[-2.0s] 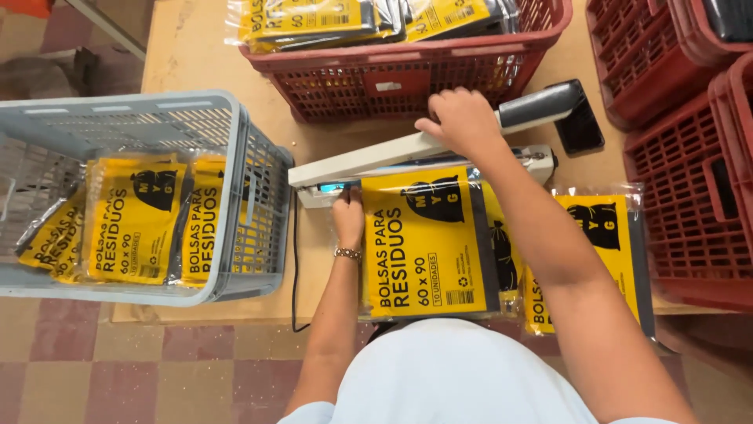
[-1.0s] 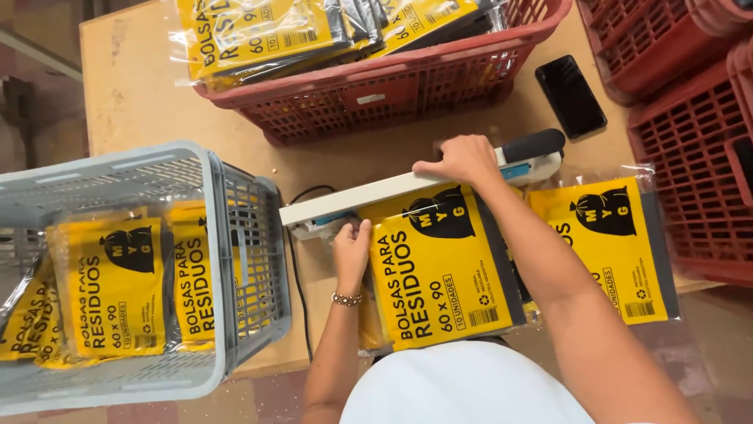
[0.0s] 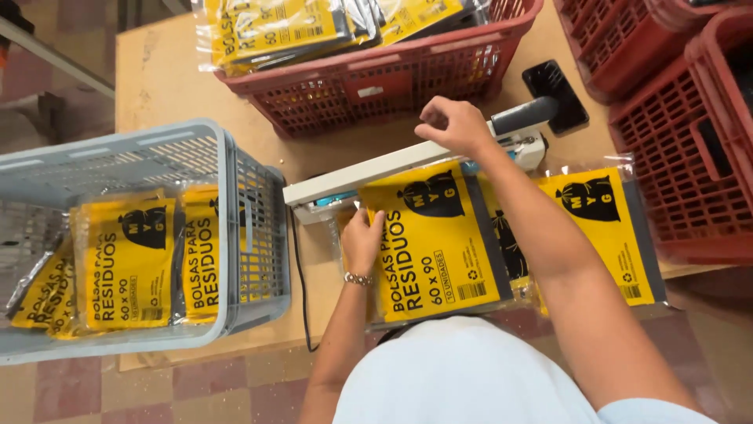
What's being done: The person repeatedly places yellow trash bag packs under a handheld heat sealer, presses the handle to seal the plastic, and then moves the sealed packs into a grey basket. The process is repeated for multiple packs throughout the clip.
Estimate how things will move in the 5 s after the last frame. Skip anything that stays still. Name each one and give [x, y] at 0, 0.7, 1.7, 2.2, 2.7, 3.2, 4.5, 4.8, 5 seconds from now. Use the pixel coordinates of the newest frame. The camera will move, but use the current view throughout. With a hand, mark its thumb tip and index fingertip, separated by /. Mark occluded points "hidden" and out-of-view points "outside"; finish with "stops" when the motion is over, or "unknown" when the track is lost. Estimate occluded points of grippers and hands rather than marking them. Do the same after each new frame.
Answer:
white heat sealer with grey-handled lever: [424, 153] [424, 138] stops
yellow 60x90 trash bag pack: [433, 244] [460, 262] [561, 258] [582, 233] [587, 240] stops
yellow 60x90 trash bag pack: [215, 253] [215, 253] [215, 253] [215, 253] [224, 246] [216, 241] [433, 262] [436, 257] [430, 250]
left hand: [386, 212]/[378, 225] [411, 226]/[412, 221] [443, 231]/[432, 238] [172, 227]/[152, 240] [206, 206]/[193, 221] [198, 201]/[187, 208] [390, 223]/[381, 226] [360, 217]/[357, 220] [353, 207]/[352, 211]
right hand: [415, 133]/[424, 120] [511, 256]/[514, 242] [603, 244]/[613, 223] [561, 221]/[583, 203] [507, 253]/[524, 237] [475, 254]/[483, 241] [466, 241]/[479, 223] [477, 199]/[483, 191] [470, 180]/[476, 172]

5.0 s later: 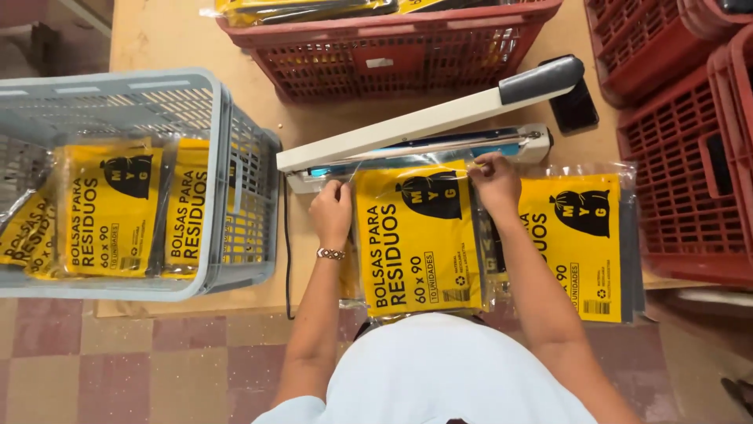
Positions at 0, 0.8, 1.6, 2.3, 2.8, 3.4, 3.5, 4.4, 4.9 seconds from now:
white heat sealer with grey-handled lever: [429, 119] [429, 119] [429, 119] [429, 119] [424, 126] [414, 150] [413, 151] [412, 149] [416, 140]
left hand: [347, 185]/[346, 189] [356, 191]/[357, 193] [345, 187]/[347, 189] [348, 175]/[351, 177] [346, 174]/[349, 174] [356, 186]/[358, 196] [365, 188]/[362, 199] [378, 198]/[368, 205] [376, 197]/[371, 204]
right hand: [468, 173]/[475, 166] [476, 177]/[480, 168] [470, 166]/[473, 161] [465, 153]/[477, 154] [408, 103]/[439, 102] [413, 126]/[444, 137] [412, 127]/[442, 137] [414, 127]/[440, 137] [424, 102]/[438, 113]

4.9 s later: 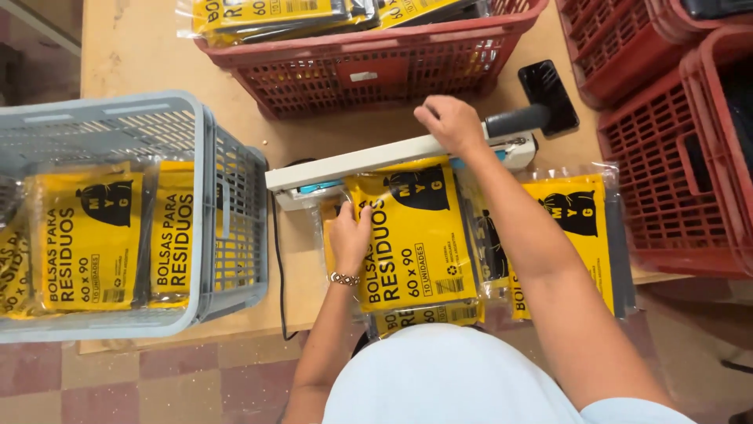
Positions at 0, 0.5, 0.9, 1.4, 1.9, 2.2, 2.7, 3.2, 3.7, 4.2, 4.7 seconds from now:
white heat sealer with grey-handled lever: [407, 150] [419, 135] [419, 135] [419, 135] [419, 135] [419, 130] [403, 157] [403, 155] [405, 154] [413, 139] [413, 139]
yellow 60x90 trash bag pack: [415, 233] [428, 240] [562, 244] [569, 246] stops
yellow 60x90 trash bag pack: [426, 314] [426, 314] [418, 258] [416, 257] [414, 235] [412, 231] [417, 244] [416, 244] [415, 239] [417, 241] [433, 248]
left hand: [370, 209]/[366, 217] [384, 231]/[388, 225] [375, 240]/[348, 224] [356, 224]/[349, 226] [343, 194]/[342, 195] [340, 191]/[343, 196] [340, 194]/[343, 204] [366, 205]/[355, 211] [371, 207]/[355, 212] [365, 213]/[359, 218] [398, 227]/[388, 233]
right hand: [413, 112]/[427, 121] [464, 227]/[491, 201] [589, 232]/[623, 213] [458, 189]/[473, 180] [459, 161]/[467, 155] [413, 137]/[424, 134] [393, 142]/[411, 137] [393, 143]/[416, 138] [393, 143]/[416, 136] [418, 199]/[430, 180] [461, 220]/[486, 196]

